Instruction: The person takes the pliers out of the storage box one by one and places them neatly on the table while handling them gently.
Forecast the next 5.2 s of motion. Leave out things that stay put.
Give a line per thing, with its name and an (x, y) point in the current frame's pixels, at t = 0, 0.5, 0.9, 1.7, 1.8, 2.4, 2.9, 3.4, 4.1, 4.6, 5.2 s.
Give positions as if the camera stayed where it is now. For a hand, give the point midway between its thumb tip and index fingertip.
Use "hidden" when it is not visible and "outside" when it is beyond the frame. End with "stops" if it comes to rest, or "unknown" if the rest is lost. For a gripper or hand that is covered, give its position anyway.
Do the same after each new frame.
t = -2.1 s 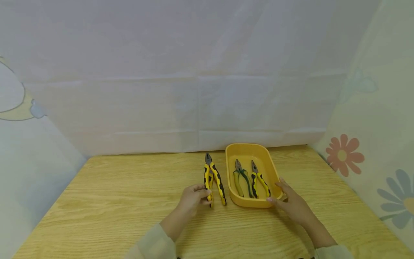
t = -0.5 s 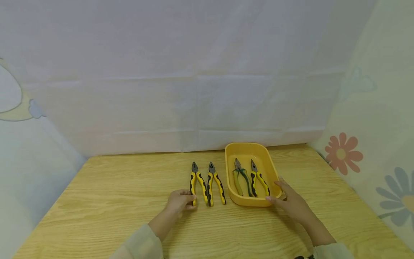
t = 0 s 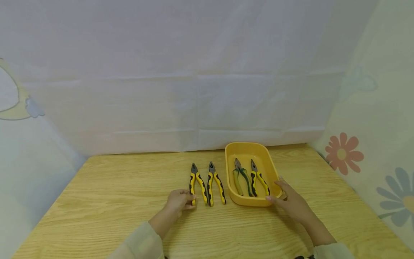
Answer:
left hand: (198, 197) (196, 196) (196, 197) (196, 199) (195, 199) (194, 199) (194, 192) (206, 190) (219, 185) (227, 180) (238, 180)

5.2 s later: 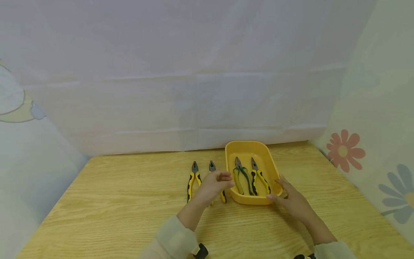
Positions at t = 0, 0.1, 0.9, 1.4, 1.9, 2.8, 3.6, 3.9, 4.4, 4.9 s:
left hand: (238, 179) (239, 180) (248, 181) (249, 180) (250, 181) (253, 187) (251, 184) stops

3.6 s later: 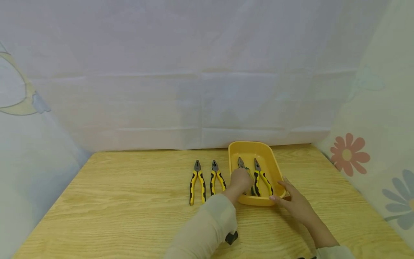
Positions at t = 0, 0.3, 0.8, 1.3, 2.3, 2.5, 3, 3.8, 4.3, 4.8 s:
green and yellow pliers: (243, 173) (243, 173) (243, 173) (243, 173) (246, 173) (246, 173) (246, 173) (251, 171) (255, 168) (256, 162)
left hand: (254, 185) (254, 185) (253, 182) (254, 185) (253, 186) (253, 187) (254, 185) (256, 177) (257, 173) (258, 172)

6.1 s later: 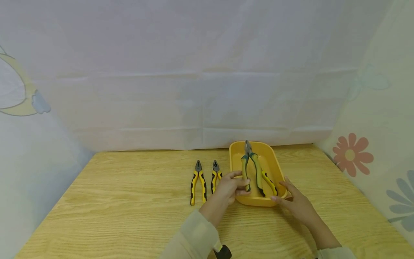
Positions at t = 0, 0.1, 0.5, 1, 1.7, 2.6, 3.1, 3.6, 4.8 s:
green and yellow pliers: (251, 163) (250, 163) (247, 163) (241, 166) (232, 168) (223, 170) (217, 171) (209, 173) (202, 175)
left hand: (253, 176) (252, 177) (249, 179) (243, 182) (232, 183) (223, 187) (217, 187) (210, 189) (203, 191)

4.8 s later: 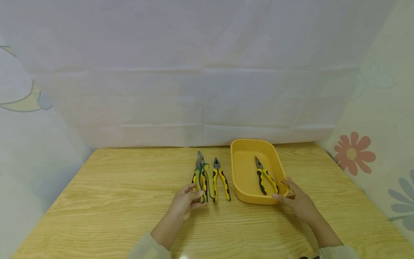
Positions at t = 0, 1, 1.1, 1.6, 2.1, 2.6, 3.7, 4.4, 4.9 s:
green and yellow pliers: (203, 172) (194, 174) (193, 174) (189, 174) (184, 174) (182, 174) (178, 176) stops
left hand: (205, 188) (196, 190) (195, 190) (192, 190) (186, 190) (183, 189) (178, 190) stops

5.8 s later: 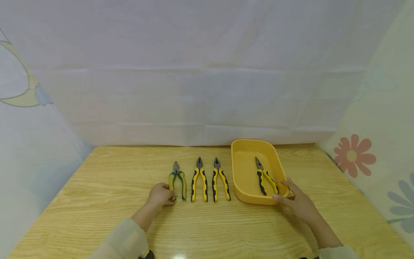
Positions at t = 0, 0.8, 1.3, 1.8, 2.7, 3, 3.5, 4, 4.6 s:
left hand: (177, 192) (176, 194) (174, 192) (173, 189) (188, 185) (193, 184) (205, 182) (212, 180) (223, 178)

